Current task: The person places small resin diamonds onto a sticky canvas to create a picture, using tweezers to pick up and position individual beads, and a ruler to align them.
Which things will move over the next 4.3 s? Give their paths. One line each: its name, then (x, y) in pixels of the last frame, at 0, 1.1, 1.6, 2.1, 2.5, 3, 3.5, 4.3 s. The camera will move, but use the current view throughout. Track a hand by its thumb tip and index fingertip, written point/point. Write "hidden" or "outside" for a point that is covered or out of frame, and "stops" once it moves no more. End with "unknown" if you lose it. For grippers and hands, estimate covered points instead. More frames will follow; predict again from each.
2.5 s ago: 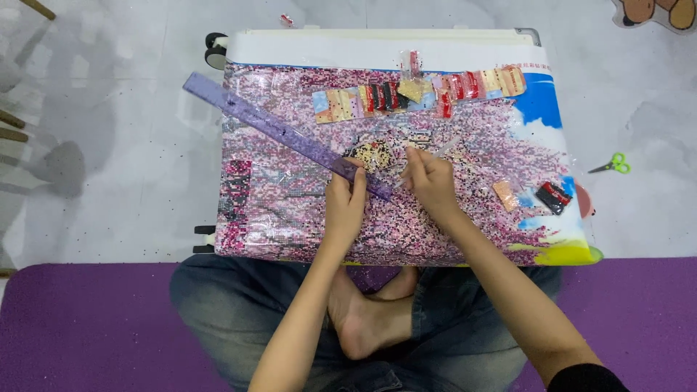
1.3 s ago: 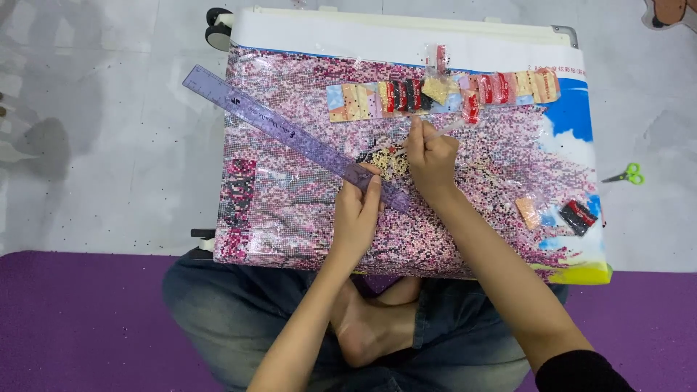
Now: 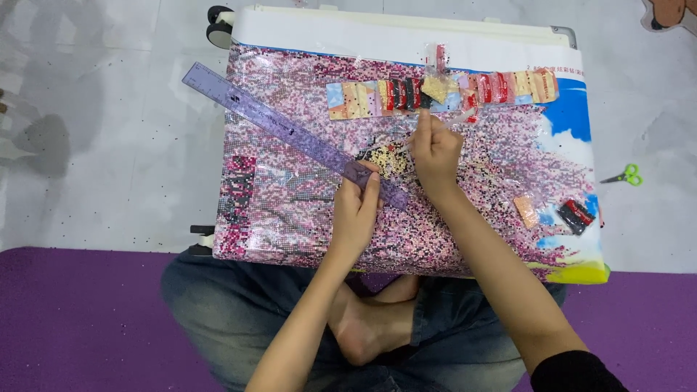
translucent purple ruler: (296, 136) (297, 138) (298, 136) (299, 134) (293, 132) (291, 131) (291, 132) (287, 122)
thin clear applicator pen: (446, 124) hidden hidden (470, 134) (439, 127) (431, 131) (442, 123) (456, 169)

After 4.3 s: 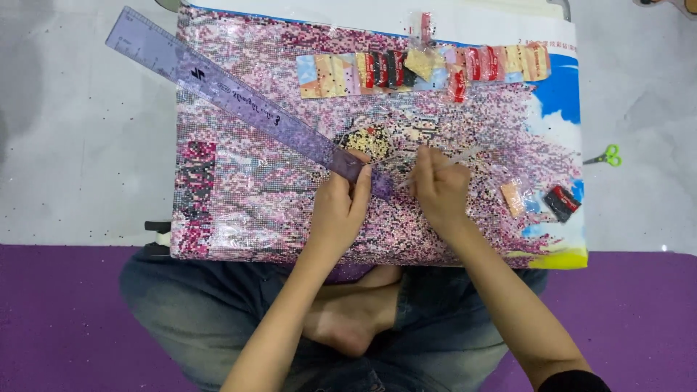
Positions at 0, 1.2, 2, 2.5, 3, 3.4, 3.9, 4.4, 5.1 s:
translucent purple ruler: (253, 105) (257, 103) (260, 101) (262, 100) (257, 102) (254, 103) (241, 123) (355, 126) (427, 286)
thin clear applicator pen: (451, 161) (433, 177) (443, 165) (434, 150) (450, 162) (443, 180) (469, 173) (486, 285) (443, 273)
left hand: (364, 169)/(368, 164) (363, 167)/(366, 162) (362, 167)/(367, 163) (363, 166)/(368, 163) (362, 167)/(368, 163) (359, 164)/(366, 162) (337, 150)/(344, 144) (415, 252)/(421, 263) (366, 309)/(366, 297)
right hand: (424, 148)/(412, 180) (405, 160)/(407, 185) (422, 148)/(409, 179) (410, 143)/(403, 175) (426, 146)/(413, 177) (416, 156)/(419, 181) (462, 149)/(432, 130) (469, 270)/(442, 241) (429, 286)/(408, 288)

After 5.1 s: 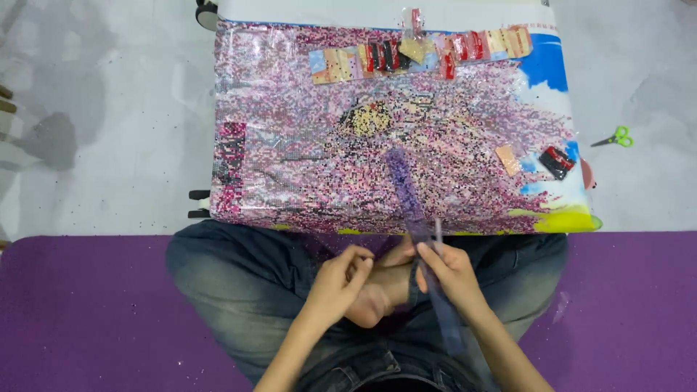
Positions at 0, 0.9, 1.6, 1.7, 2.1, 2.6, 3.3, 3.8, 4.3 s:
translucent purple ruler: (425, 248) (599, 159) (612, 96) (595, 99) (588, 111) (575, 109) (421, 229) (428, 232) (407, 241)
thin clear applicator pen: (439, 235) hidden hidden hidden hidden hidden (444, 262) (448, 252) (429, 243)
left hand: (370, 268)/(370, 261) (205, 137)/(209, 137) (194, 122)/(195, 133) (196, 124)/(197, 134) (242, 138)/(244, 143) (403, 215)/(391, 177) (379, 276)/(382, 270) (358, 260)/(361, 255) (340, 255)/(330, 237)
right hand: (426, 247)/(409, 252) (567, 176)/(579, 192) (576, 126)/(591, 138) (566, 129)/(583, 138) (554, 134)/(578, 145) (555, 122)/(582, 133) (422, 270)/(405, 272) (429, 259)/(411, 274) (416, 252)/(396, 268)

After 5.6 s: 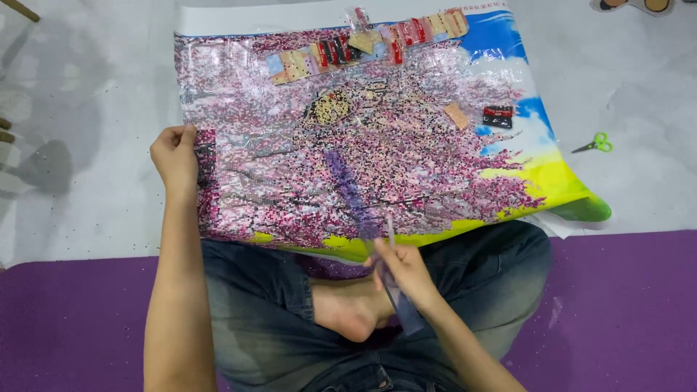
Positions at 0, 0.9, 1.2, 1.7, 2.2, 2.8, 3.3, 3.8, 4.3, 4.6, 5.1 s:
translucent purple ruler: (371, 240) (399, 236) (398, 231) (389, 231) (391, 225) (392, 230) (379, 234) (410, 238) (377, 268) (397, 259) (424, 243)
thin clear applicator pen: (391, 233) (416, 240) (415, 234) (405, 233) (409, 225) (408, 231) (396, 236) (429, 241) (405, 272) (413, 261) (444, 248)
left hand: (189, 130)/(192, 131) (357, 196)/(349, 161) (401, 201)/(385, 169) (392, 198)/(373, 171) (394, 190)/(378, 165) (387, 194)/(379, 168) (373, 197)/(362, 172) (407, 199)/(402, 174) (394, 283)/(407, 273) (366, 282)/(384, 266) (393, 223)/(371, 185)
right hand: (381, 236)/(370, 265) (405, 253)/(388, 263) (404, 243)/(388, 262) (394, 241)/(384, 267) (395, 237)/(384, 260) (394, 240)/(385, 269) (382, 245)/(371, 270) (415, 249)/(400, 265) (396, 288)/(389, 304) (403, 274)/(393, 290) (432, 253)/(414, 276)

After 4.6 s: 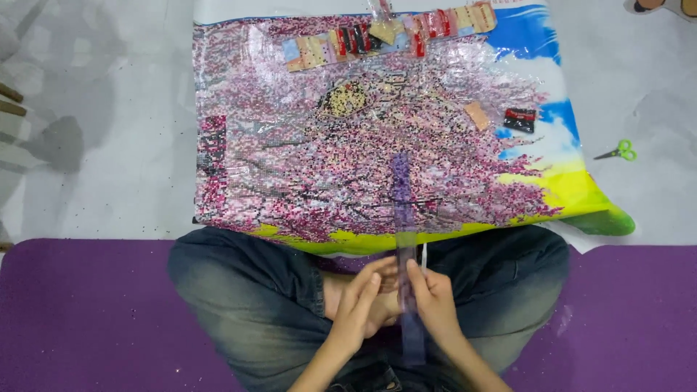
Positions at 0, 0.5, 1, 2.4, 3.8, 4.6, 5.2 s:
translucent purple ruler: (407, 256) (436, 241) (443, 237) (390, 246) (414, 224) (393, 232) (414, 233)
thin clear applicator pen: (424, 259) (457, 247) (464, 244) (407, 252) (431, 226) (413, 243) (431, 250)
left hand: (376, 278)/(394, 262) (406, 219)/(386, 179) (422, 205)/(389, 168) (387, 227)/(387, 257) (409, 212)/(428, 248) (390, 228)/(407, 261) (416, 230)/(438, 254)
right hand: (413, 271)/(401, 287) (444, 251)/(424, 274) (452, 247)/(430, 269) (397, 262)/(396, 288) (423, 226)/(415, 254) (397, 248)/(402, 276) (419, 252)/(412, 275)

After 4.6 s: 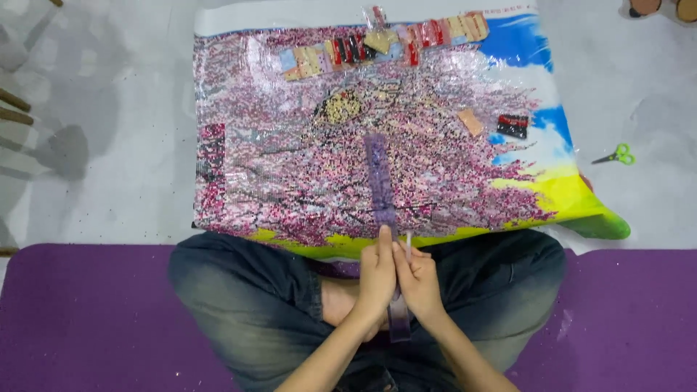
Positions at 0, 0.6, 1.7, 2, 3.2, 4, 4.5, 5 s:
translucent purple ruler: (388, 237) (410, 238) (377, 225) (300, 175) (258, 66) (306, 55) (308, 56) (315, 58)
thin clear applicator pen: (408, 248) (427, 256) (420, 227) (427, 199) (453, 94) (414, 116) (424, 112) (421, 110)
small clear tray of yellow and black beads: (342, 106) (342, 106) (342, 106) (315, 87) (385, 135) stops
left hand: (385, 234)/(402, 267) (410, 236)/(433, 260) (387, 291)/(397, 280) (315, 261)/(331, 247) (372, 129)/(365, 127) (372, 124)/(369, 129) stops
right hand: (393, 254)/(398, 282) (415, 258)/(408, 280) (407, 226)/(397, 253) (366, 83)/(358, 81) (436, 78)/(413, 111) (390, 108)/(395, 134) (399, 106)/(401, 136) (396, 105)/(396, 133)

